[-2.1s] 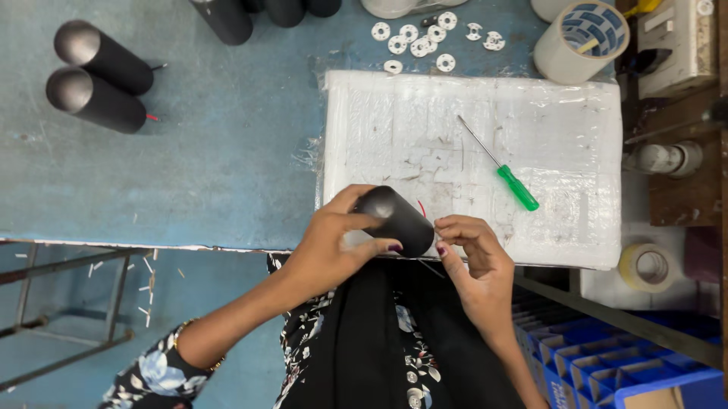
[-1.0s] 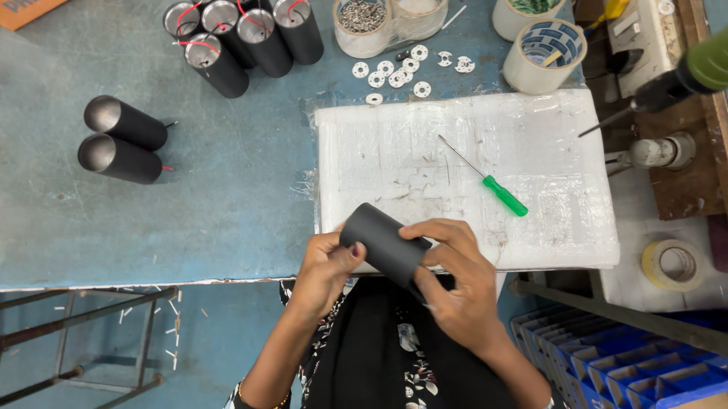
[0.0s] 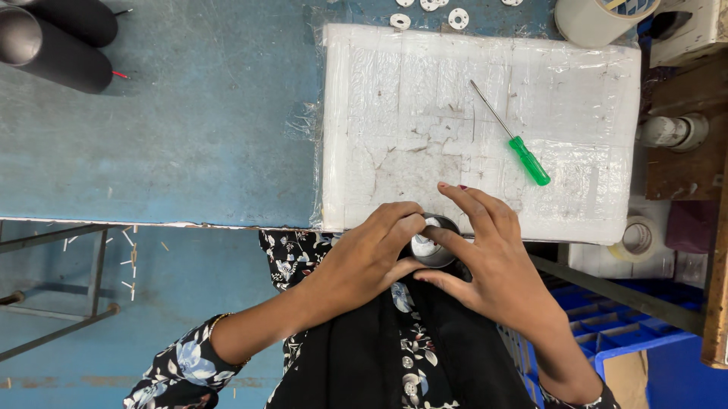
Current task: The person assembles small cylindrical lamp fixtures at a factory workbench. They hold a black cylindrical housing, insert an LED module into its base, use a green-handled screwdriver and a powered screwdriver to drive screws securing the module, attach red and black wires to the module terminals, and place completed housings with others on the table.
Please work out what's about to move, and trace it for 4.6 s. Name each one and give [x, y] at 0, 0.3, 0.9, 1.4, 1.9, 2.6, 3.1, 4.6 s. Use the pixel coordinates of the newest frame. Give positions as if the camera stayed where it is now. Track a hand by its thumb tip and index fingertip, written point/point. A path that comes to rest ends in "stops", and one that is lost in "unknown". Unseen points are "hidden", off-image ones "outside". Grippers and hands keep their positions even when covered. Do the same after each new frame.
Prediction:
black cylindrical lamp housing: [432, 241] [426, 270] [433, 266] [436, 248] [431, 233] [423, 225] [427, 212] [396, 193]
white plastic ring disc: [458, 18] [458, 18] [458, 18] [458, 18] [458, 18] [458, 18] [458, 18] [493, 185]
left hand: [422, 269]/[422, 220] [417, 300]/[417, 258] [423, 295]/[424, 260] [425, 280]/[424, 239] [415, 265]/[417, 220] [414, 247]/[426, 187] [428, 243]/[429, 180] [395, 225]/[398, 159]
right hand: [422, 279]/[427, 233] [417, 304]/[427, 258] [425, 298]/[433, 255] [427, 286]/[435, 246] [418, 272]/[426, 234] [509, 206]/[521, 199] [488, 140]/[493, 133] [486, 144]/[459, 126]

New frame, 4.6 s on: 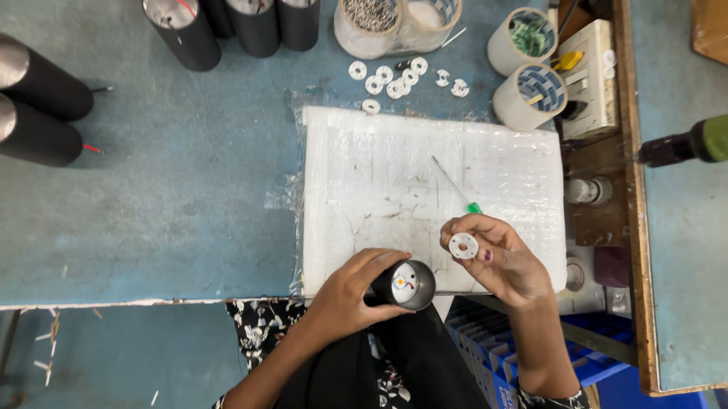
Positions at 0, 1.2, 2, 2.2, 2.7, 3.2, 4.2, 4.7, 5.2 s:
black cylindrical lamp housing: [406, 285] [412, 278] hidden hidden hidden [478, 303] [459, 299] [462, 300] [472, 287]
white plastic ring disc: [463, 245] [408, 278] hidden hidden hidden hidden hidden hidden hidden
left hand: [407, 315]/[406, 255] [411, 310]/[404, 253] [463, 307]/[477, 268] [470, 300]/[479, 270] [464, 299]/[471, 278] [462, 295]/[468, 274] [443, 290]/[447, 278] [444, 290]/[446, 286] [450, 285]/[452, 275]
right hand: [486, 250]/[458, 229] [435, 298]/[424, 244] [449, 314]/[447, 268] [450, 312]/[449, 267] [449, 315]/[450, 270] [448, 312]/[451, 265] [437, 312]/[441, 266] [440, 316]/[444, 273] [456, 309]/[450, 261]

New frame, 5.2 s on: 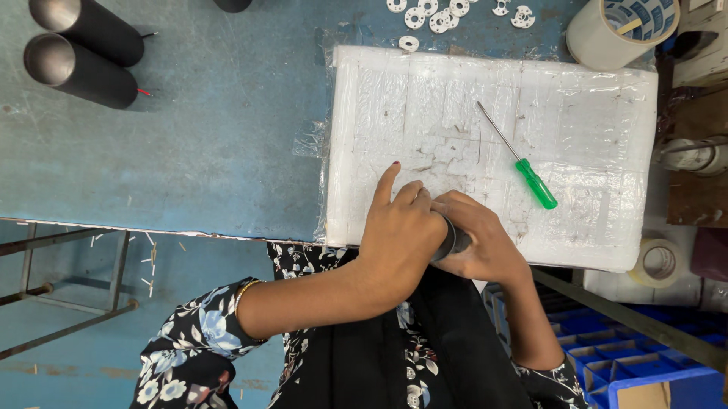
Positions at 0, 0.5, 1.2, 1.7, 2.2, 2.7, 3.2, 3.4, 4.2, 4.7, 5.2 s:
black cylindrical lamp housing: [448, 237] [451, 240] [435, 221] [453, 222] [454, 227] [453, 243] [453, 257] [456, 253] [453, 241] [451, 236] [449, 248]
olive-green powered screwdriver: hidden hidden outside outside outside outside outside outside [598, 294] [579, 291] [598, 317]
left hand: [422, 232]/[426, 222] [424, 233]/[427, 217] [416, 222]/[416, 220] [422, 223]/[430, 218] [420, 228]/[429, 223] [425, 248]/[430, 246] [429, 253]/[431, 251] [434, 245]/[433, 245] [431, 234]/[431, 236] [438, 227]/[432, 229] [436, 238]/[432, 240]
right hand: [430, 260]/[429, 207] [429, 262]/[428, 211] [450, 137]/[451, 130] [657, 132]/[659, 120] [713, 145]/[723, 141] outside outside outside outside/[638, 262] [710, 384]/[579, 249] outside/[577, 255]

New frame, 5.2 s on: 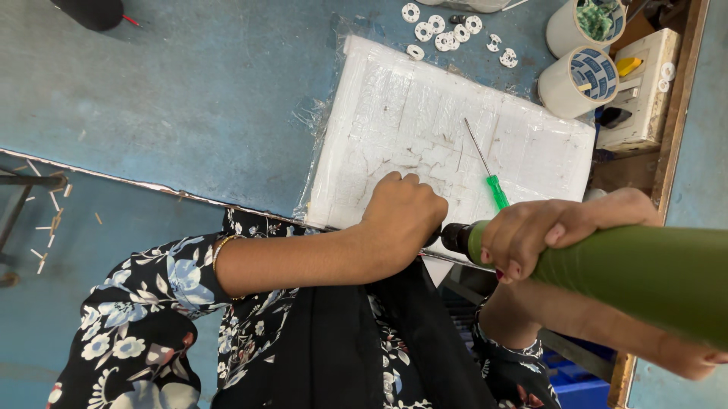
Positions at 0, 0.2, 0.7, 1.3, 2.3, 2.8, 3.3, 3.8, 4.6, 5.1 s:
black cylindrical lamp housing: [433, 234] [434, 237] [423, 213] [426, 197] [444, 178] [457, 202] [454, 209] [451, 210] [452, 219] [455, 233]
white plastic ring disc: hidden hidden [419, 212] [422, 198] [439, 181] hidden hidden hidden hidden hidden
green-handled screwdriver: [490, 177] [490, 177] [490, 177] [490, 177] [490, 177] [587, 209] [504, 229] [488, 218] [475, 255] [482, 265]
olive-green powered screwdriver: [591, 264] [608, 259] [638, 266] [612, 241] hidden hidden hidden outside stops
left hand: [423, 224]/[419, 225] [413, 231]/[421, 226] [420, 248]/[390, 204] [422, 245]/[430, 158] [449, 206]/[451, 178] [429, 203]/[443, 196] [435, 202]/[446, 197] [431, 201]/[440, 198] [433, 214]/[438, 210] [435, 230]/[440, 228]
right hand: outside/[561, 232] [717, 325]/[593, 237] [694, 321]/[705, 320] [691, 276]/[679, 276] [506, 186]/[547, 172] [625, 213]/[635, 204] [554, 219]/[575, 206] [519, 206]/[548, 200] [493, 249]/[527, 253] [504, 262]/[538, 278]

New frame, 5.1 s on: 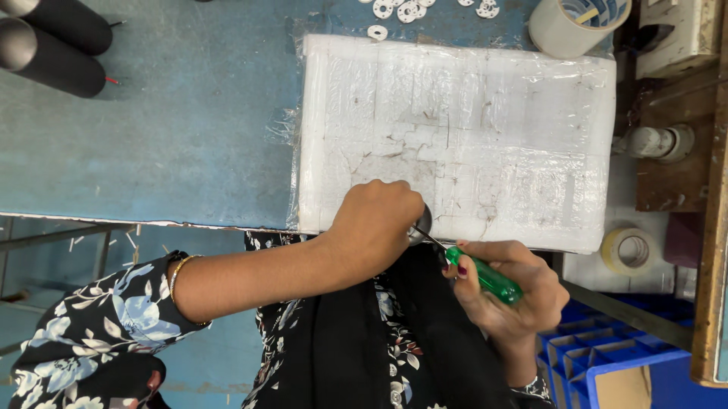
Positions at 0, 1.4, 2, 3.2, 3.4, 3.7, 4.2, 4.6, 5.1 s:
black cylindrical lamp housing: [419, 224] [420, 228] [420, 206] [406, 176] [403, 177] [412, 184] [414, 186] [408, 193] [402, 193]
green-handled screwdriver: [454, 254] [503, 268] [493, 165] [479, 111] stops
left hand: [395, 224]/[401, 221] [397, 224]/[402, 223] [395, 206]/[399, 205] [382, 182]/[385, 180] [379, 180]/[384, 180] [386, 187]/[390, 187] [387, 189]/[391, 190] [382, 194]/[386, 194] [377, 199]/[382, 198]
right hand: [457, 253]/[499, 265] [544, 279]/[564, 268] [476, 188]/[472, 169] [384, 96]/[385, 89] [457, 83]/[457, 71] [636, 69]/[640, 62] [629, 103]/[635, 101] [537, 115]/[543, 108] [479, 87]/[482, 78]

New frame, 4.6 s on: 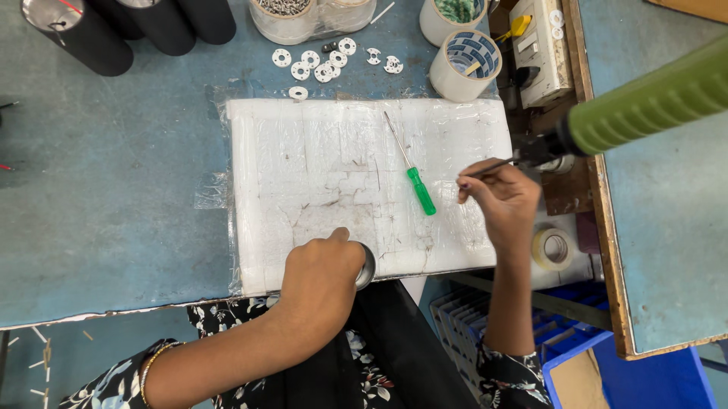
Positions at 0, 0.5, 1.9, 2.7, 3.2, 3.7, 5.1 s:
black cylindrical lamp housing: [363, 266] [357, 266] [370, 280] [370, 274] [370, 276] [365, 280] [327, 279]
olive-green powered screwdriver: [637, 109] [576, 74] hidden [514, 300] [497, 311] [487, 313] [344, 339]
left hand: [337, 271]/[342, 272] [334, 275]/[339, 274] [346, 286]/[352, 280] [348, 276]/[353, 269] [347, 276]/[353, 269] [347, 278]/[350, 270] [334, 305]/[333, 257]
right hand: [462, 180]/[465, 174] [410, 165]/[411, 157] unknown

